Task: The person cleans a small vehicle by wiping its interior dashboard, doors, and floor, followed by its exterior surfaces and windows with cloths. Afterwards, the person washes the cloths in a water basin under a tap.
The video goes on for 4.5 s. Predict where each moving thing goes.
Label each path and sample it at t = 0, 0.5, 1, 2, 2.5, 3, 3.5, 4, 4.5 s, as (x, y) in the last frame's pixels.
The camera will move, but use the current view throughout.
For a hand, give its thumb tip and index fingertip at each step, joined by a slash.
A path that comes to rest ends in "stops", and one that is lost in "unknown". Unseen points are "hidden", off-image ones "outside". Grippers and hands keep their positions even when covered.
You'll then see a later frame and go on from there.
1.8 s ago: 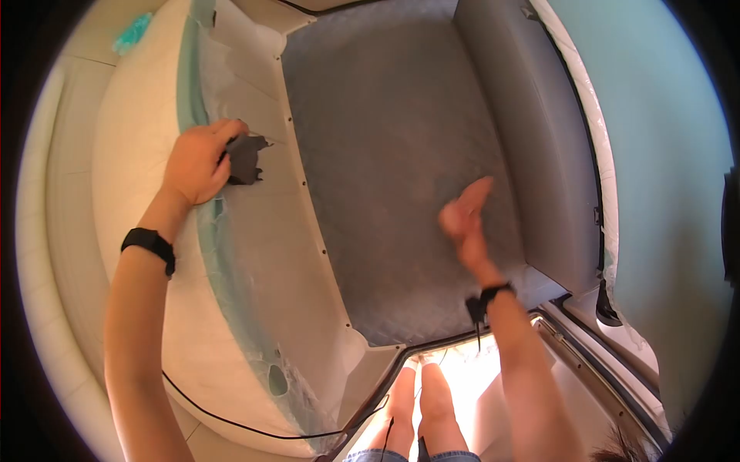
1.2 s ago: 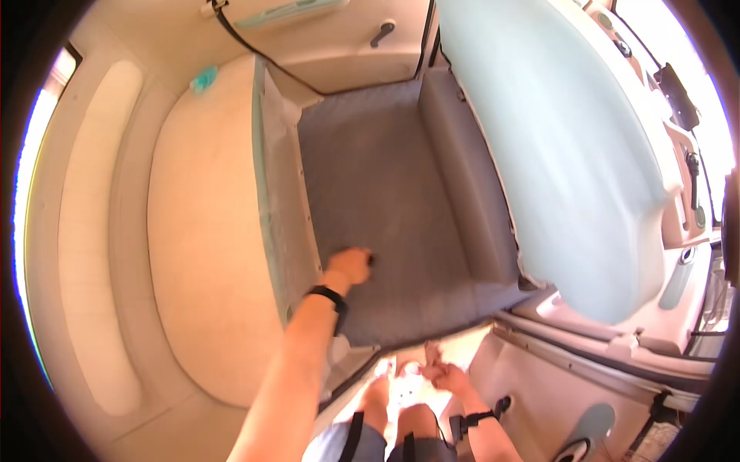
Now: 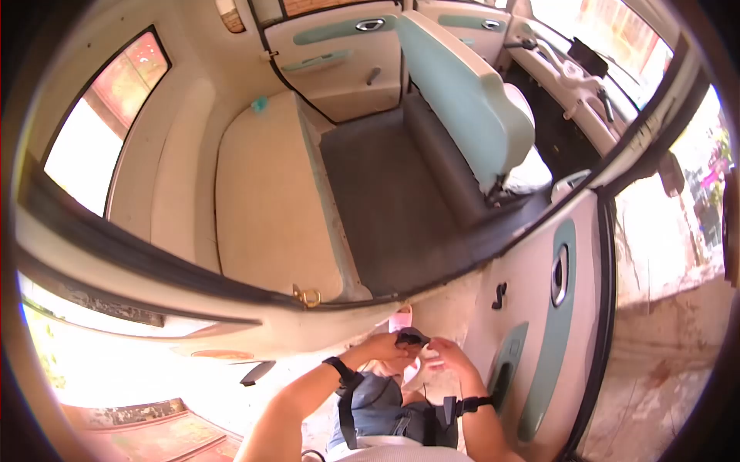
dark gray cloth: (410, 336) (374, 347) (400, 365) (402, 451) (395, 443) (372, 441) (347, 437) (320, 461) (309, 460)
pink cloth: (400, 359) (369, 380) (375, 388) (376, 461) (370, 456) (355, 455) (340, 454) outside outside
cream vehicle door with window: (549, 318) (549, 318) (550, 344) (465, 338) (487, 307) stops
left hand: (409, 351)/(399, 338) (376, 368)/(368, 351) (391, 379)/(389, 357) (390, 461)/(392, 441) (383, 456)/(381, 431) (385, 449)/(388, 421) (347, 452)/(334, 427) outside/(303, 446) outside/(293, 447)
right hand: (430, 337)/(424, 341) (444, 388)/(440, 390) outside outside unknown

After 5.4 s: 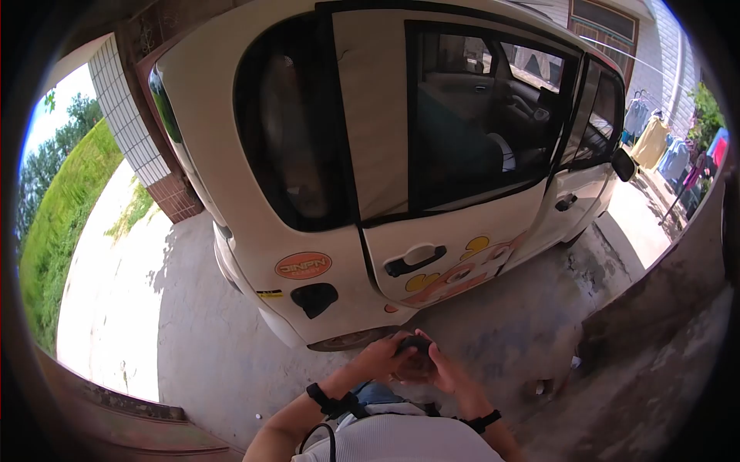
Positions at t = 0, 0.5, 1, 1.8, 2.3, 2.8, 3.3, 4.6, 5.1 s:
dark gray cloth: (415, 344) (332, 227) (181, 102) (198, 87) (225, 33) (220, 28) (220, 146) (254, 294) (457, 299)
pink cloth: (414, 368) (496, 376) (510, 314) (508, 284) (509, 291) (514, 296) (510, 288) (516, 286) (615, 317)
left hand: (412, 350)/(408, 336) (314, 241)/(310, 220) (210, 92)/(193, 79) (235, 70)/(230, 55) (261, 30)/(270, 13) (259, 29)/(266, 18) (231, 138)/(219, 133) (244, 275)/(243, 282) (457, 282)/(451, 287)
right hand: (426, 348)/(417, 337) (496, 354)/(491, 356) (509, 297)/(514, 304) (505, 287)/(502, 266) (506, 289)/(504, 275) (511, 295)/(510, 278) (508, 266)/(499, 271) (514, 263)/(507, 269) (618, 295)/(610, 300)

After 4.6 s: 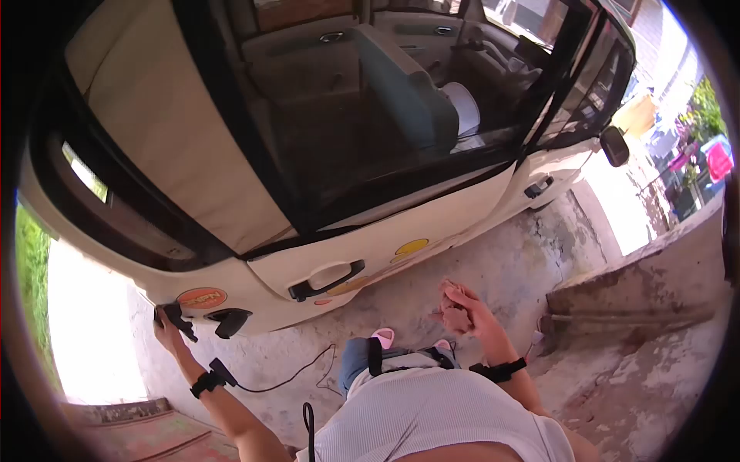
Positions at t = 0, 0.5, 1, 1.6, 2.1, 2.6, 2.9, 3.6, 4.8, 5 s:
dark gray cloth: (176, 316) (386, 313) (576, 265) (621, 229) (632, 193) (661, 227) (664, 251) (679, 305) (658, 411) (652, 433)
pink cloth: (454, 314) (567, 352) (583, 298) (611, 226) (627, 186) (655, 223) (661, 246) (677, 299) hidden hidden
left hand: (160, 302)/(165, 304) (385, 294)/(379, 296) (578, 259)/(575, 256) (621, 209)/(621, 211) (615, 182)/(612, 185) (639, 172)/(637, 174) (666, 208)/(666, 209) (680, 280)/(678, 281) (651, 426)/(650, 428) (638, 454)/(635, 457)
right hand: (454, 286)/(445, 289) (584, 322)/(574, 324) (598, 278)/(584, 278) (623, 217)/(616, 217) (635, 183)/(631, 180) (665, 230)/(663, 220) (667, 258)/(666, 251) (680, 309)/(679, 303) (659, 410)/(655, 414) (655, 430)/(650, 434)

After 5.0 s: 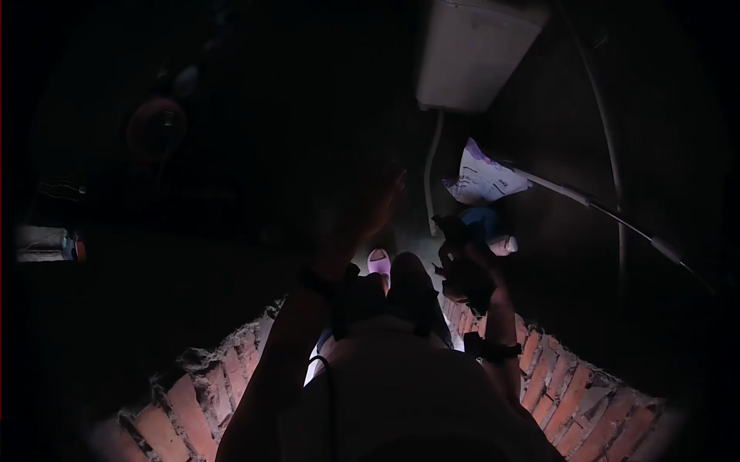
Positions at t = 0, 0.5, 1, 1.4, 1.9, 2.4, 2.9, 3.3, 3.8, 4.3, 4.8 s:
dark gray cloth: (460, 248) (417, 63) (290, 11) outside outside (207, 7) (186, 58) (189, 91) (197, 93) (187, 82) (198, 93)
pink cloth: hidden (405, 66) (287, 16) outside outside (197, 42) (187, 75) (182, 95) (185, 96) (184, 84) (191, 96)
left hand: (403, 190)/(406, 175) (290, 115)/(291, 110) (228, 124)/(229, 129) (197, 53)/(196, 55) (171, 61)/(171, 63) (158, 72)/(158, 76) (170, 85)/(170, 87) (185, 96)/(184, 96) (195, 99)/(188, 101) (182, 79)/(184, 83) (195, 99)/(190, 100)
right hand: (477, 253)/(460, 243) (419, 48)/(403, 58) (279, 7)/(280, 18) outside outside/(217, 1) (203, 9)/(207, 8) (188, 53)/(183, 59) (195, 84)/(187, 89) (196, 88)/(190, 94) (183, 86)/(184, 89) (199, 89)/(196, 94)

